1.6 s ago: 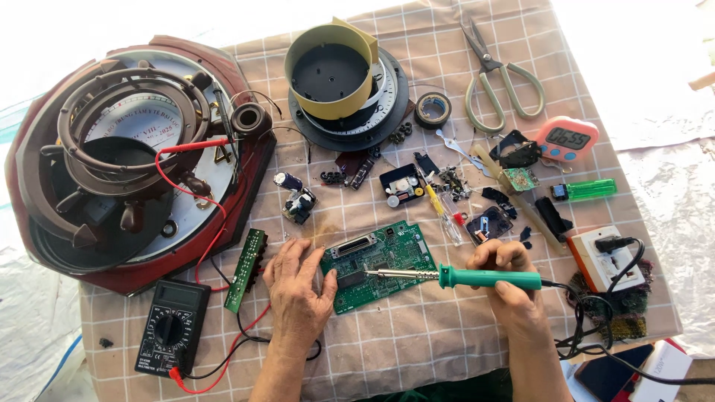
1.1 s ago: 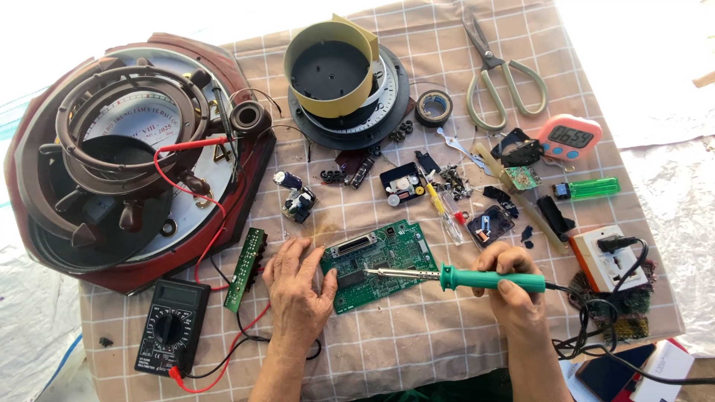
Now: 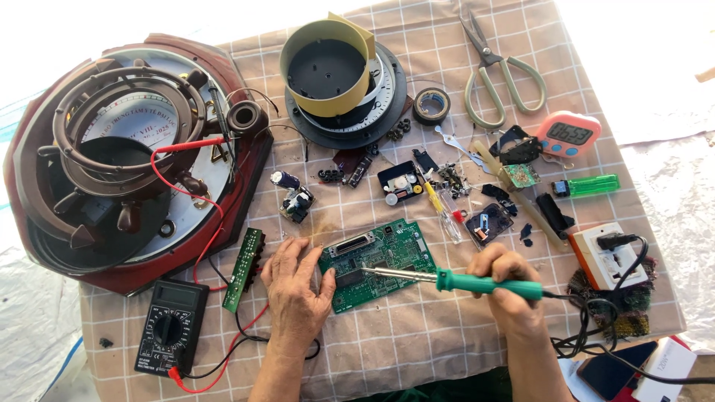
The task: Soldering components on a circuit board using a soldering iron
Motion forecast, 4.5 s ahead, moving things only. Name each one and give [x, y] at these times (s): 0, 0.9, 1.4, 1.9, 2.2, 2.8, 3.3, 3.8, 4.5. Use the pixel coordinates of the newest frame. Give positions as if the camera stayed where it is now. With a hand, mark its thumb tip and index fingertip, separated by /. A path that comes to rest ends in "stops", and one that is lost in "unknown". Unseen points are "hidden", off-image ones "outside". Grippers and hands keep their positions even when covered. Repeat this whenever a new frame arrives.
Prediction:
green-handled soldering iron: [458, 281] [459, 284] [459, 268] [466, 269] [475, 258] [459, 263] [449, 273] [444, 277] [441, 279]
right hand: [494, 291]/[497, 285] [497, 293]/[499, 286] [495, 269]/[499, 252] [504, 272]/[508, 261] [513, 274]/[515, 267] [491, 272]/[488, 263] [488, 294]/[476, 283] [473, 296]/[475, 288] [472, 301]/[474, 290]

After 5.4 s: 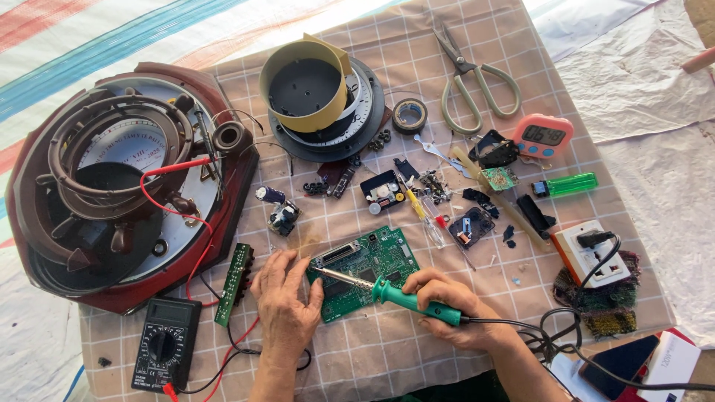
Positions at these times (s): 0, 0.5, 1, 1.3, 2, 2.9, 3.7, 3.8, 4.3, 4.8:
green-handled soldering iron: [393, 295] [389, 300] [371, 335] [368, 336] [367, 341] [421, 288] [436, 264] stops
right hand: [422, 319]/[422, 313] [419, 328]/[417, 324] [390, 372]/[386, 363] [390, 363]/[380, 369] [383, 371]/[382, 375] [426, 328]/[419, 324] [443, 308]/[420, 301] [432, 313]/[406, 302] outside [610, 355]/[643, 358]

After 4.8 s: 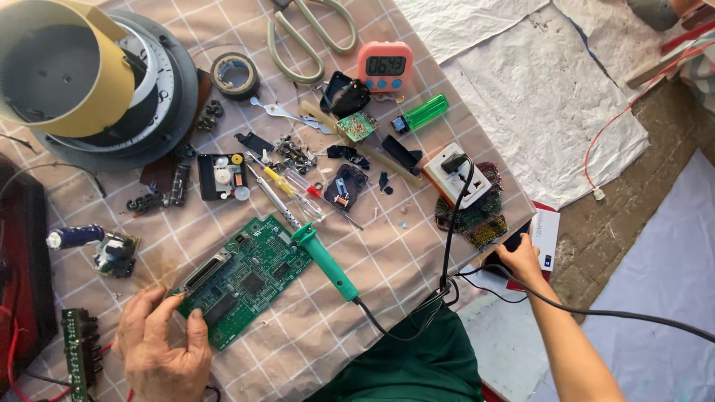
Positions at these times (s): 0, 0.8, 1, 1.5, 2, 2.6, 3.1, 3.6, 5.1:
green-handled soldering iron: [313, 246] [313, 246] [313, 246] [313, 246] [313, 246] [319, 245] [315, 348] [282, 392] [369, 196]
left hand: [192, 308]/[179, 297] [189, 310]/[177, 299] [192, 310]/[179, 298] [191, 309]/[178, 297] [197, 305]/[181, 295] [194, 311]/[179, 299] [219, 363]/[163, 349] [247, 362]/[251, 350] [244, 331]/[173, 299]
right hand: [500, 245]/[523, 236] [488, 241]/[529, 227] [491, 241]/[530, 227] [504, 240]/[520, 225] [343, 376]/[324, 369] [354, 289]/[316, 258] [378, 361]/[345, 355] unknown

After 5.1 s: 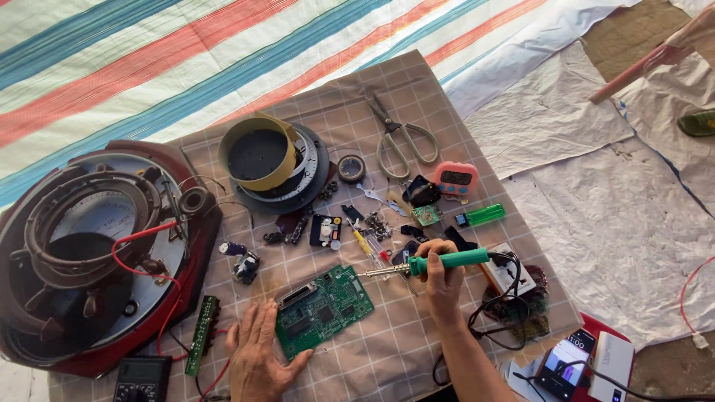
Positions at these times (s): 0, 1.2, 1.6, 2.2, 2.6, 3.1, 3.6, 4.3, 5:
green-handled soldering iron: [429, 264] [427, 261] [424, 275] [434, 278] [437, 277] [430, 275] [428, 275] [401, 284] [391, 295]
right hand: [431, 252]/[429, 260] [425, 258]/[429, 254] [417, 274]/[423, 270] [428, 276]/[435, 273] [430, 277]/[437, 271] [422, 272]/[428, 271] [423, 274]/[430, 272] [400, 283]/[402, 276] [394, 298]/[396, 292]

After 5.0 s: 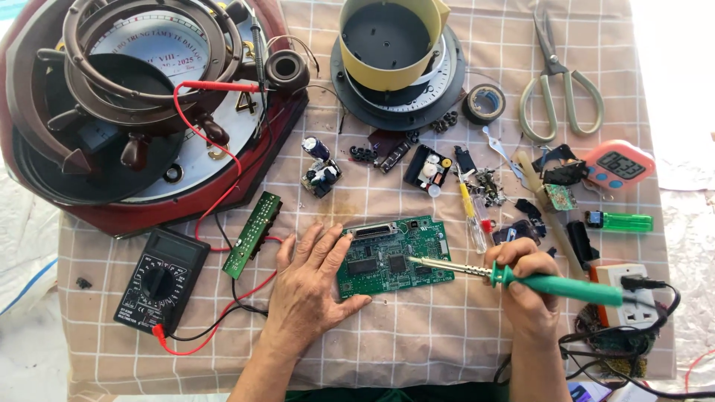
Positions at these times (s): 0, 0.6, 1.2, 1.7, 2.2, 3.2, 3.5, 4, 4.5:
green-handled soldering iron: [516, 280] [504, 284] [496, 289] [508, 288] [475, 292] [484, 295] [483, 306] [474, 302] [469, 299]
right hand: [515, 284]/[518, 277] [497, 287]/[499, 283] [486, 293]/[492, 289] [499, 292]/[503, 285] [469, 298]/[471, 291] [476, 302]/[478, 300] [471, 310]/[483, 319] [465, 309]/[469, 312] [457, 305]/[461, 301]

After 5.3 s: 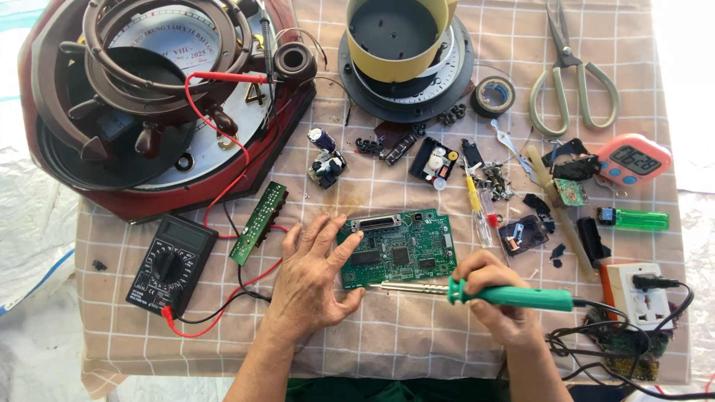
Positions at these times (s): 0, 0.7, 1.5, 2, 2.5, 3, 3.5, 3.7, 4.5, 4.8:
green-handled soldering iron: [474, 293] [522, 285] [561, 290] [562, 287] [564, 293] [566, 292] [581, 279] [571, 270] [566, 277] [527, 263]
right hand: [472, 302]/[467, 295] [516, 287]/[512, 286] [558, 282]/[558, 283] [563, 283]/[571, 277] [568, 289]/[576, 284] [572, 290]/[578, 284] [583, 270]/[587, 272] [573, 261]/[576, 266] [564, 274]/[568, 269] [522, 267]/[529, 255]

